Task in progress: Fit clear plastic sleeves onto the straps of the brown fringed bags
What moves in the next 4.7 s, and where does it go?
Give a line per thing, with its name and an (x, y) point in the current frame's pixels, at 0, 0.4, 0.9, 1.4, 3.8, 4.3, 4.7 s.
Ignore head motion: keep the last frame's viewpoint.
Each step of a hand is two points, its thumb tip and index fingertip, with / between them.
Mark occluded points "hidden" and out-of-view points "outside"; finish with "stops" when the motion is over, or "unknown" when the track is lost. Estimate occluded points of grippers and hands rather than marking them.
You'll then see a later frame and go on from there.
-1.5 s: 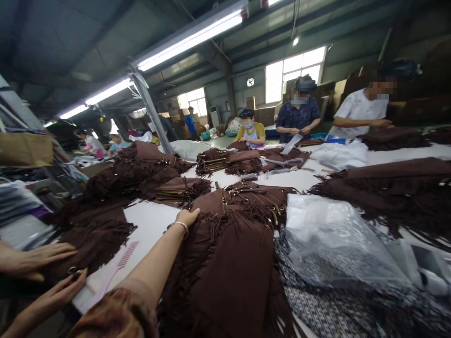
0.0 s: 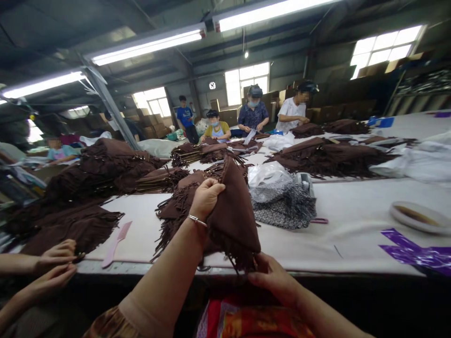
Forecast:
long clear plastic sleeve: hidden hidden hidden hidden (280, 262) (276, 257) (272, 253)
left hand: (224, 187)/(215, 189) (211, 210)/(210, 205) (244, 240)/(246, 245) (242, 242)/(246, 245) (272, 244)/(271, 252) unknown
right hand: (253, 274)/(243, 257) (261, 265)/(262, 254) (277, 282)/(274, 275) unknown

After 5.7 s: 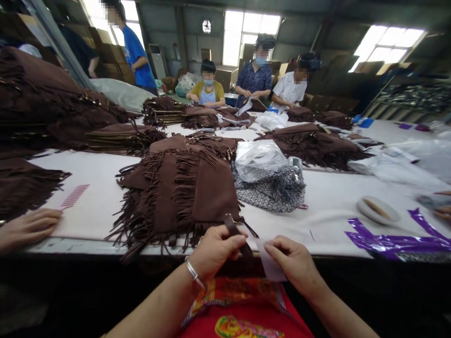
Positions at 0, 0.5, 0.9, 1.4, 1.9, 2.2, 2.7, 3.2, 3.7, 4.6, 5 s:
long clear plastic sleeve: (269, 260) (272, 277) (274, 281) (276, 295) (283, 299) (267, 279) (260, 270) (249, 259) (233, 264) (211, 281) (210, 285)
left hand: (248, 244)/(249, 244) (253, 236)/(252, 235) (255, 240)/(255, 239) (259, 251)/(259, 254) (240, 222)/(242, 224) (244, 228)/(244, 232) (236, 234)/(229, 225) (234, 232)/(233, 229) (230, 225)/(228, 225) (222, 270)/(221, 269) (224, 271)/(225, 270)
right hand: (266, 246)/(267, 254) (264, 256)/(262, 261) (265, 258)/(262, 264) (260, 266)/(261, 272) (265, 266)/(268, 279) (250, 237)/(249, 247) (237, 232)/(233, 229) (232, 220)/(232, 220) (233, 241)/(238, 250) (244, 228)/(245, 226) (230, 243)/(223, 236)

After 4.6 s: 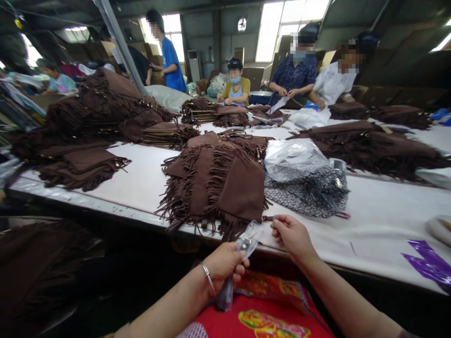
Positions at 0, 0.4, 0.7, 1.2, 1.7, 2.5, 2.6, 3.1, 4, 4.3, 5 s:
long clear plastic sleeve: (238, 262) (237, 265) (235, 265) (234, 263) (236, 265) (246, 242) (249, 241) (248, 242) (248, 244) (248, 243) (246, 252)
left hand: (249, 255)/(248, 255) (252, 255)/(252, 255) (250, 251)/(248, 254) (248, 249)/(247, 257) (250, 251)/(249, 266) (250, 244)/(248, 260) (251, 244)/(248, 260) unknown
right hand: (272, 223)/(273, 221) (257, 233)/(250, 226) (259, 230)/(253, 224) (251, 245)/(248, 247) (249, 246)/(250, 253) (305, 219)/(299, 209) (356, 191)/(354, 186) (344, 175)/(342, 177) (290, 246)/(288, 252) (247, 249)/(255, 265) (247, 257)/(240, 242)

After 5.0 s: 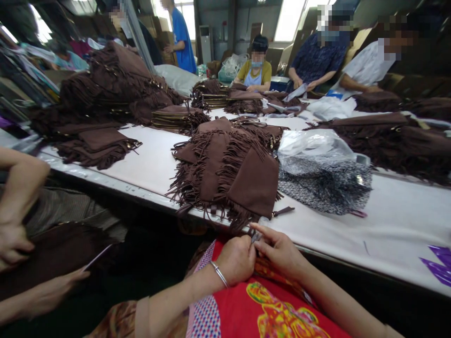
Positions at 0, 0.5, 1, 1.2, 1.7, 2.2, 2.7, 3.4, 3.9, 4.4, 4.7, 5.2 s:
left hand: (253, 245)/(252, 252) (251, 246)/(249, 250) (251, 246)/(249, 253) (250, 247)/(248, 252) (248, 248)/(251, 229) (249, 244)/(252, 245) (253, 238)/(253, 246) (251, 240)/(252, 243) (249, 243)/(249, 248) (250, 242)/(250, 247) (252, 242)/(253, 243) (253, 239)/(255, 242)
right hand: (257, 244)/(249, 229) (256, 242)/(252, 223) (254, 241)/(249, 217) (255, 241)/(248, 219) (254, 237)/(246, 220) (258, 240)/(251, 221) (262, 245)/(255, 228) (272, 235)/(270, 246) (263, 239)/(265, 250) (260, 241)/(267, 253) (263, 241)/(269, 253) (263, 241)/(266, 251)

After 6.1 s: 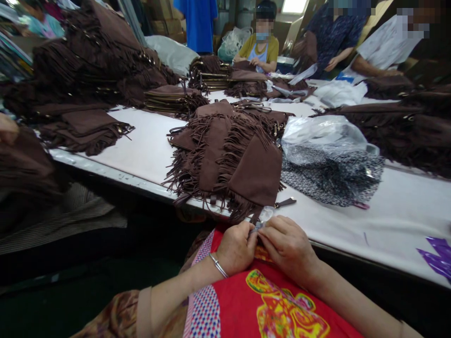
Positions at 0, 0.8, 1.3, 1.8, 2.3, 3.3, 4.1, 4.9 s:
long clear plastic sleeve: (259, 224) (256, 222) (257, 222) (257, 223) (257, 222) (254, 227) (254, 226) (247, 229)
left hand: (255, 234)/(256, 233) (252, 234)/(247, 209) (252, 233)/(254, 222) (253, 228)/(256, 233) (256, 226)/(256, 232) (255, 221)/(258, 229) (260, 226)/(256, 233) (249, 241)/(243, 243)
right hand: (262, 235)/(264, 243) (261, 226)/(264, 235) (261, 226)/(263, 235) (261, 227)/(262, 237) (259, 226)/(261, 238) (261, 218)/(260, 223) (267, 216)/(254, 214) (279, 216)/(278, 214)

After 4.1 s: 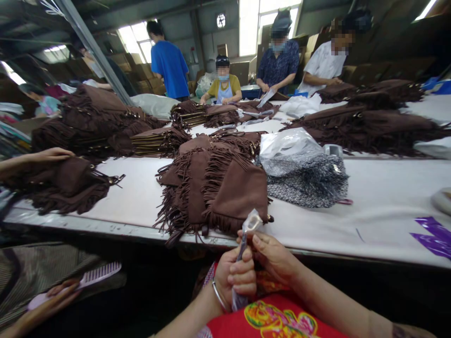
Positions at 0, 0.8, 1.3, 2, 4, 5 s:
brown fringed bag with strap: (240, 195) (243, 198) (246, 200) (237, 192) (231, 193) (235, 194)
long clear plastic sleeve: (242, 252) (240, 256) (251, 276) (217, 259) (219, 229) (216, 241)
small clear plastic sleeve: hidden hidden hidden hidden (272, 166) (258, 234)
left hand: (247, 250)/(244, 259) (243, 269)/(239, 273) (265, 225)/(270, 243) (249, 234)/(250, 241) (247, 226)/(247, 238) (250, 228)/(253, 238)
right hand: (252, 238)/(242, 238) (269, 233)/(268, 232) (278, 231)/(271, 227) (254, 233)/(259, 244) (277, 166)/(281, 172) (269, 224)/(265, 233)

